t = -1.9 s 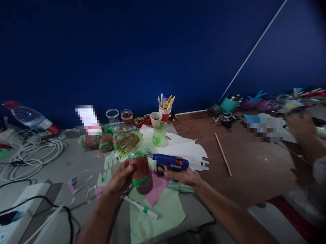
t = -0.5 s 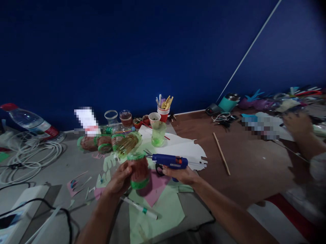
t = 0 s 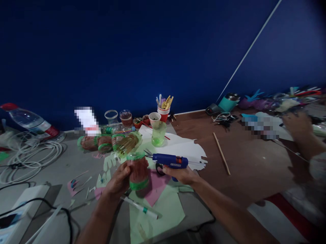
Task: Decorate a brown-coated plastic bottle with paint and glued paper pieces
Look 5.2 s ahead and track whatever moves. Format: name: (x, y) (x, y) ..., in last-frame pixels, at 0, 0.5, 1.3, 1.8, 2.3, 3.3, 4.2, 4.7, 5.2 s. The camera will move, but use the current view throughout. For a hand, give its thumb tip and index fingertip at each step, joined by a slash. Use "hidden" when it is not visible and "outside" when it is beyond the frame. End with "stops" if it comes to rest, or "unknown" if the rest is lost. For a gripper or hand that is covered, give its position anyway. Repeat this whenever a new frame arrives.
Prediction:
brown-coated plastic bottle with green trim: (138, 171) (138, 173) (132, 167) (133, 165) (130, 160) (132, 160) (138, 165) (142, 166) (143, 166)
blue hot glue gun: (171, 161) (170, 160) (180, 152) (181, 154) (185, 155) stops
pink paper petal cutout: hidden hidden (141, 185) (141, 185) (141, 185) (142, 186) (175, 146) (163, 153) (159, 146)
left hand: (129, 168)/(141, 159) (129, 170)/(142, 161) (122, 166)/(136, 154) (125, 167)/(130, 158) (120, 161)/(124, 157) (124, 160)/(128, 157) (130, 161)/(137, 158) (134, 162)/(139, 162) (135, 163)/(141, 161)
right hand: (161, 171)/(165, 171) (162, 169)/(164, 169) (183, 162)/(183, 156) (183, 164)/(184, 157) (162, 187)/(158, 184) (155, 186)/(154, 188) (177, 129)/(171, 145) (164, 146)/(161, 139) (162, 149)/(163, 146)

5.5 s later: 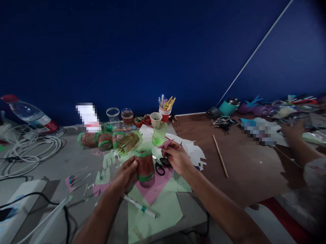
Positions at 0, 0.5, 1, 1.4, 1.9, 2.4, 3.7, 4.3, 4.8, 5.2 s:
brown-coated plastic bottle with green trim: (145, 165) (146, 168) (147, 169) (148, 170) (148, 171) stops
pink paper petal cutout: (165, 144) (154, 153) (153, 154) (152, 154) (153, 154) (151, 156) (146, 162) stops
left hand: (139, 161)/(144, 159) (141, 162)/(144, 164) (141, 163)/(146, 163) (142, 164)/(145, 165) (142, 165)/(144, 167) (141, 166)/(146, 167) (141, 165)/(145, 164) (141, 163)/(145, 165) (144, 166)/(146, 164) (147, 170)/(148, 164)
right hand: (164, 147)/(166, 148) (156, 156)/(157, 157) (158, 157)/(157, 158) (157, 156)/(157, 158) (157, 157)/(157, 153) (154, 159)/(155, 159) (153, 162)/(150, 163) (152, 167)/(150, 164) (151, 166)/(152, 167) (153, 166)/(152, 167)

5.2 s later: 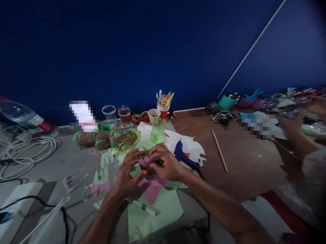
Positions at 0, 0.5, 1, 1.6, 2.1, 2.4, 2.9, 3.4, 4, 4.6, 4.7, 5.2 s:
brown-coated plastic bottle with green trim: (149, 171) (149, 171) (149, 172) (148, 171) (147, 171) (147, 170) (148, 166) (148, 164) (149, 163) (149, 164) (146, 162) (143, 156)
pink paper petal cutout: (146, 161) (145, 163) (145, 164) (146, 166) (145, 167) (144, 167) (150, 154) (151, 150) (150, 148) (149, 147) (145, 144) (140, 139)
left hand: (146, 168)/(146, 162) (144, 166)/(148, 164) (143, 167)/(148, 166) (144, 168)/(148, 168) (143, 167)/(148, 170) (144, 168)/(147, 169) (143, 166)/(137, 148) (150, 170)/(147, 154) (147, 169)/(145, 153) (146, 169)/(146, 155) (144, 168)/(145, 154) (140, 163)/(141, 150)
right hand: (152, 164)/(151, 166) (153, 165)/(151, 168) (154, 165)/(152, 168) (152, 168)/(149, 170) (152, 167)/(149, 170) (151, 167)/(148, 170) (153, 158)/(154, 160) (155, 153)/(155, 157) (156, 153)/(155, 156) (158, 149)/(154, 151) (162, 144)/(155, 139) (151, 158)/(152, 142)

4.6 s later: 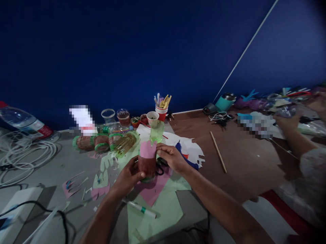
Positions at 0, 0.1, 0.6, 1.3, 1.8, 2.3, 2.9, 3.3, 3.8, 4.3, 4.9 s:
brown-coated plastic bottle with green trim: (147, 166) (145, 165) (142, 159) (150, 154) (139, 159) (132, 157) (135, 159) (136, 159) (138, 161) stops
blue hot glue gun: (181, 154) (181, 154) (181, 154) (181, 154) (181, 154) (181, 154) (181, 154) (181, 154) (179, 157) (179, 155) (187, 149)
pink paper petal cutout: (148, 150) (144, 147) (139, 142) (141, 142) (131, 140) (124, 138) (128, 138) (130, 139) (133, 140) stops
left hand: (145, 171)/(144, 157) (142, 171)/(144, 157) (139, 165)/(140, 153) (139, 163)/(138, 153) (144, 166)/(141, 157) (136, 165)/(134, 154) (138, 166)/(138, 156) (139, 167)/(139, 156) (142, 168)/(140, 159) stops
right hand: (156, 151)/(152, 154) (160, 146)/(154, 141) (149, 160)/(151, 145) (149, 161)/(156, 141) (149, 174)/(151, 149) (159, 148)/(166, 152) (171, 137)/(166, 143) (188, 141)/(187, 134) (185, 167)/(183, 154) (185, 161)/(182, 155) (191, 157)/(189, 147)

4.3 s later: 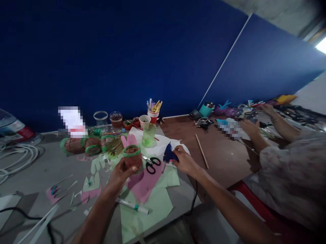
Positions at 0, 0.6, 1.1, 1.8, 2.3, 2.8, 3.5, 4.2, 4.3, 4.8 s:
brown-coated plastic bottle with green trim: (133, 159) (134, 159) (133, 159) (138, 173) (136, 173) (122, 188) (138, 165) (140, 163) (140, 163) (140, 161)
blue hot glue gun: (169, 155) (176, 148) (179, 149) (172, 159) (159, 162) (167, 156) (170, 148) (168, 150) (167, 150) (168, 153)
pink paper petal cutout: (129, 140) (130, 140) (129, 140) (138, 145) (138, 145) (128, 151) (138, 144) (140, 147) (140, 148) (138, 146)
left hand: (136, 166)/(134, 159) (136, 166)/(135, 159) (136, 166)/(135, 159) (129, 183)/(143, 164) (130, 183)/(142, 171) (113, 192)/(136, 170) (141, 172)/(142, 164) (145, 174)/(141, 157) (145, 173)/(141, 158) (142, 172)/(138, 155)
right hand: (174, 160)/(172, 154) (179, 155)/(178, 147) (182, 154)/(179, 155) (178, 167)/(169, 164) (168, 173)/(161, 164) (173, 165)/(169, 156) (174, 156)/(172, 148) (174, 154)/(172, 147) (171, 154)/(169, 148) (145, 167)/(145, 144)

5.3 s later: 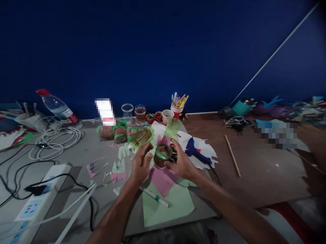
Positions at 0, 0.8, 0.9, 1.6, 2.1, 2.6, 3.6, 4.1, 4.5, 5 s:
brown-coated plastic bottle with green trim: (162, 157) (157, 145) (156, 147) stops
pink paper petal cutout: (164, 140) (159, 130) (158, 131) (160, 135) stops
black-handled scissors: (174, 157) (174, 157) (174, 157) (174, 157) (174, 157) (174, 158) (180, 149) (186, 166) (186, 166) (202, 153)
left hand: (151, 154)/(151, 145) (138, 149)/(141, 146) (139, 148)/(140, 146) (141, 150)/(141, 146) (144, 151)/(144, 148) (146, 152)/(147, 148) (171, 177)/(173, 177) (173, 173)/(177, 167) (171, 172)/(176, 172) (169, 172)/(174, 174)
right hand: (166, 161)/(170, 137) (156, 150)/(165, 130) (155, 151)/(163, 132) (197, 159)/(196, 151) (184, 161)/(181, 155) (175, 163)/(174, 156) (182, 154)/(185, 156) (179, 176)/(183, 173) (187, 171)/(178, 161) (192, 155)/(190, 153)

